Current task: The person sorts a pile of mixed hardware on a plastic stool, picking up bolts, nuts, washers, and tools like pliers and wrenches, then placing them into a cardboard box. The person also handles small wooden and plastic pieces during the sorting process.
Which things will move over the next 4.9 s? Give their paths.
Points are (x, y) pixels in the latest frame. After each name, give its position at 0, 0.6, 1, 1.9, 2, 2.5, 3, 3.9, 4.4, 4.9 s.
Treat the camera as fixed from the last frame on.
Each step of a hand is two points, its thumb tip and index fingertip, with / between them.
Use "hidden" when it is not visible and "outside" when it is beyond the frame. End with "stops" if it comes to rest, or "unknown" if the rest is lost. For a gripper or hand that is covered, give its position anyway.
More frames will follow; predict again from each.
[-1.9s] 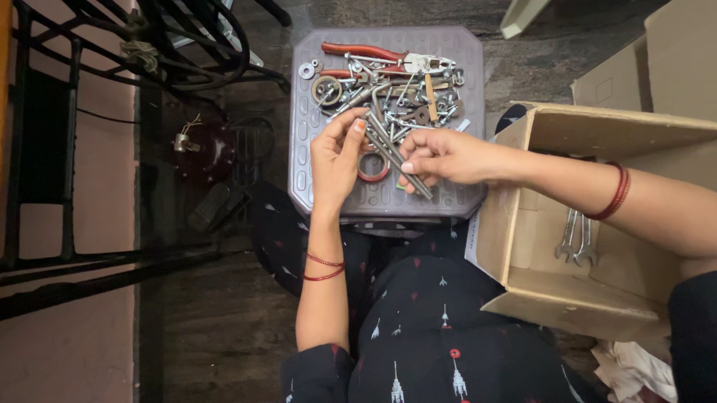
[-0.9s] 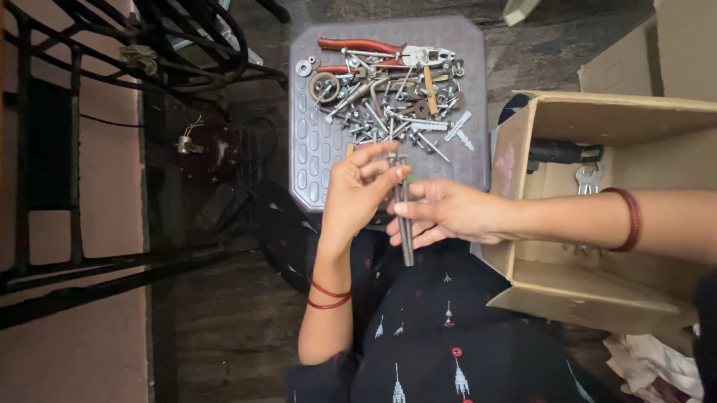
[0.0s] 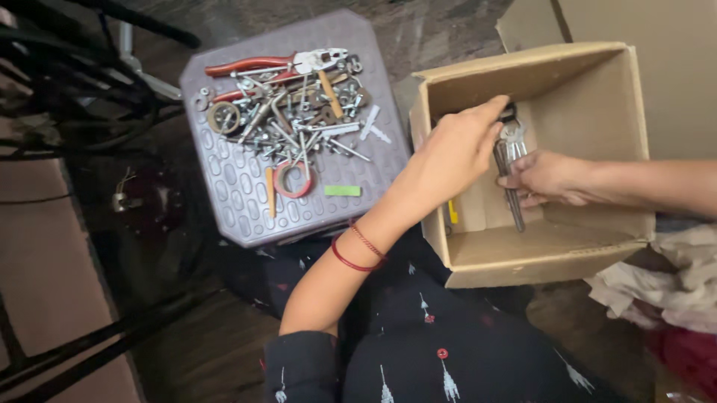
pair of long steel bolts: (510, 188) (496, 175) (481, 160) (232, 174) (240, 172) (240, 174) (254, 196) (277, 222) stops
thin wooden strip: (330, 94) (330, 94) (330, 94) (330, 94) (330, 94) (330, 94) (306, 88) (276, 183) stops
left hand: (499, 126)/(504, 94) (503, 136)/(501, 102) (462, 151)/(456, 114) (234, 180)/(230, 183) (239, 179)/(238, 185) (239, 177)/(235, 185) (230, 182)/(224, 182) (256, 125)/(231, 106) (243, 143)/(250, 130) (269, 134)/(230, 110)
right hand: (496, 181)/(508, 185) (491, 175)/(488, 173) (483, 169)/(464, 166) (357, 121)/(354, 114) (339, 107)/(332, 95) (339, 119)/(317, 71) (321, 102)/(337, 95) (328, 140)/(319, 118) (324, 135)/(300, 120) (320, 123)/(293, 104)

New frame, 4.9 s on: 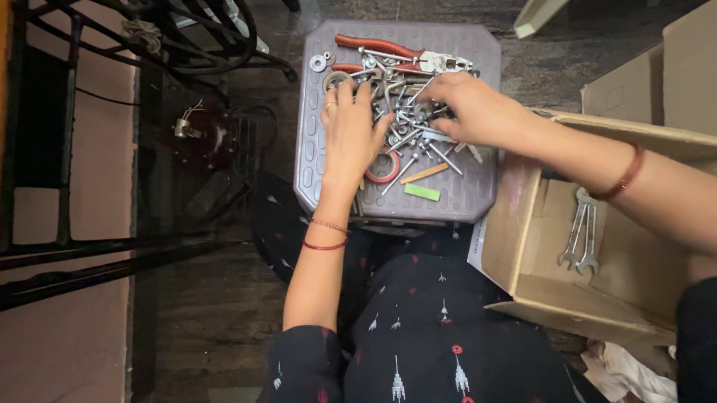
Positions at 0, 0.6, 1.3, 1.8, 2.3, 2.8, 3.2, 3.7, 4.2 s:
left hand: (390, 119)/(368, 84) (394, 136)/(384, 110) (396, 109)/(382, 84) (388, 105)/(379, 84) (377, 120)/(395, 111) (373, 125)/(389, 114) (376, 127)/(388, 123) (378, 133)/(382, 128) (376, 134)/(381, 125)
right hand: (441, 127)/(424, 101) (457, 153)/(413, 125) (447, 90)/(440, 74) (440, 93)/(443, 72) (431, 84)/(431, 72) (417, 122)/(395, 115) (431, 120)/(417, 115) (427, 120)/(414, 110) (430, 129)/(408, 121)

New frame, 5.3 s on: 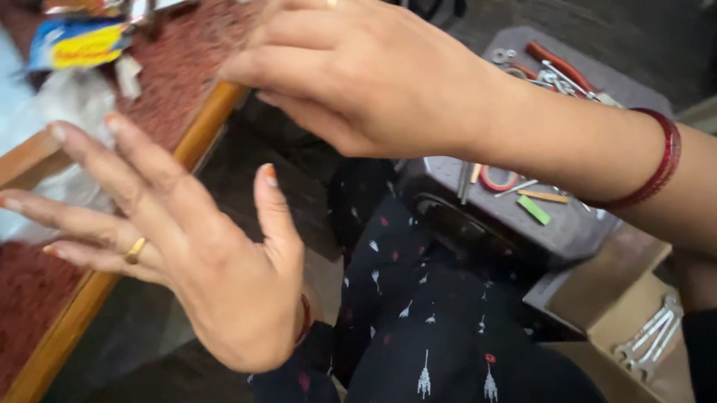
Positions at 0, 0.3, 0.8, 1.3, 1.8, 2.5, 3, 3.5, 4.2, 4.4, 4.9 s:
small wooden block: (28, 160) (28, 160) (32, 158) (204, 101) (556, 122) (569, 102) (566, 120) (561, 127) (551, 130) stops
small clear plastic bag: (73, 129) (73, 129) (79, 185) (330, 115) (592, 105) (561, 128) (572, 99) (574, 137) stops
tarnished open-end wrench: (706, 43) (706, 43) (706, 43) (706, 43) (706, 43) (706, 43) (706, 43) (706, 43) (680, 70) (674, 76) (662, 90)
left hand: (270, 171)/(121, 120) (140, 207)/outside (38, 193)/(17, 178) (218, 133)/(175, 93) (555, 123)/(555, 110) (574, 103)/(577, 93) (575, 115)/(569, 117) (574, 123)/(555, 125) (564, 91)/(573, 81) (572, 83)/(578, 69) (581, 118)/(591, 98)
right hand: (292, 101)/(245, 75) (137, 126)/(62, 91) (94, 127)/(71, 117) (437, 81)/(440, 83) (622, 99)/(616, 82) (579, 144)/(557, 130) (591, 130)/(593, 117) (639, 117)/(634, 102) (611, 108)/(615, 87) (604, 125)/(610, 112) (603, 128)/(615, 114)

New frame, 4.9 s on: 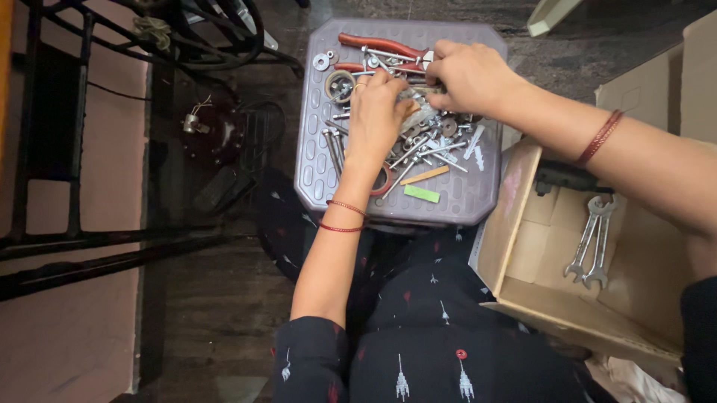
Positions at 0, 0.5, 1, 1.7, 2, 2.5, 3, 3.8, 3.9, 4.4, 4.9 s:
tarnished open-end wrench: (421, 91) (431, 93) (523, 117) (586, 268) (585, 257) (596, 253) (597, 249) (600, 244) stops
left hand: (409, 105)/(405, 86) (412, 107)/(394, 83) (493, 117)/(488, 69) (590, 225)/(590, 226) (580, 224)/(576, 219) (577, 244)/(609, 206) (620, 240)/(651, 222) (411, 130)/(417, 105) (412, 127)/(416, 105) (399, 99)/(400, 82) (418, 109)/(416, 65)
right hand: (434, 101)/(437, 84) (456, 87)/(456, 69) (554, 128)/(541, 105) (583, 279)/(584, 277) (609, 283)/(605, 277) (603, 242)/(613, 232) (593, 257)/(586, 249) (513, 98)/(502, 83) (490, 85)/(478, 71) (441, 77)/(434, 55) (441, 80)/(433, 52)

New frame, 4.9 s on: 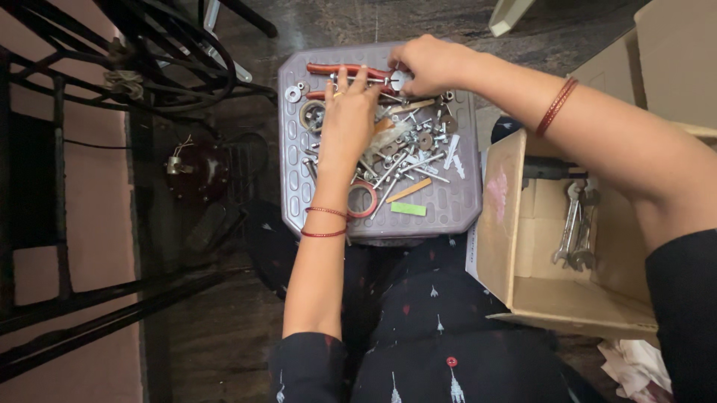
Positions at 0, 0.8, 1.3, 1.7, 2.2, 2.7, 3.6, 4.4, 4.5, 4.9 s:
red-handled pliers: (381, 81) (379, 81) (401, 79) (453, 80) (574, 155) (639, 228) (551, 235) hidden hidden hidden
left hand: (387, 124)/(378, 81) (376, 108)/(371, 87) (375, 112)/(361, 83) (376, 116)/(362, 80) (386, 107)/(377, 69) (556, 202)/(572, 191) (562, 204)/(560, 194) (553, 220)/(548, 214) (547, 234)/(541, 227) (544, 252)/(547, 229)
right hand: (406, 91)/(394, 64) (401, 94)/(392, 72) (423, 92)/(422, 65) (477, 97)/(476, 65) (596, 177)/(588, 159) (650, 250)/(631, 227) (528, 230)/(527, 244) (505, 232)/(504, 225) (506, 233)/(503, 225) (513, 233)/(506, 224)

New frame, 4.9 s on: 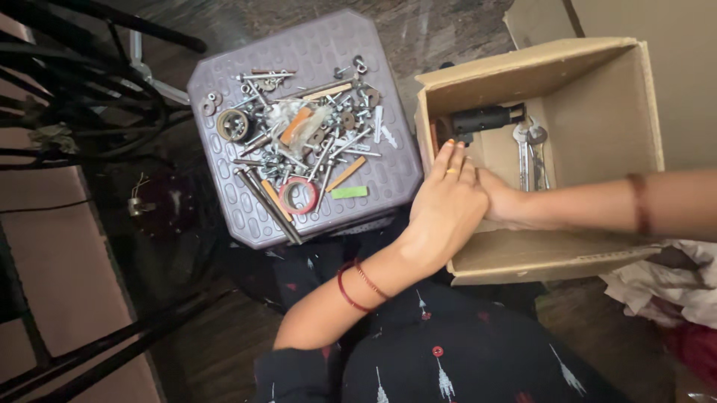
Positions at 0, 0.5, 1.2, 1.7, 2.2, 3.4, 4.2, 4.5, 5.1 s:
open cardboard tool box: (540, 160) (540, 160) (537, 159) (542, 158) (562, 76) (489, 53) stops
left hand: (467, 198)/(466, 175) (457, 230)/(451, 169) (451, 219)/(407, 167) (441, 211)/(417, 163) (461, 118)/(449, 81) (448, 73)/(435, 67) (446, 89)/(435, 73) (462, 105)/(462, 81) (622, 37)/outside
right hand: (455, 186)/(448, 178) (515, 198)/(515, 186) (614, 185)/(641, 159) (635, 178)/(624, 162) (656, 96)/(648, 82) (523, 57)/(518, 45) (575, 79)/(579, 62) (593, 138)/(607, 122) (616, 178)/(611, 178)

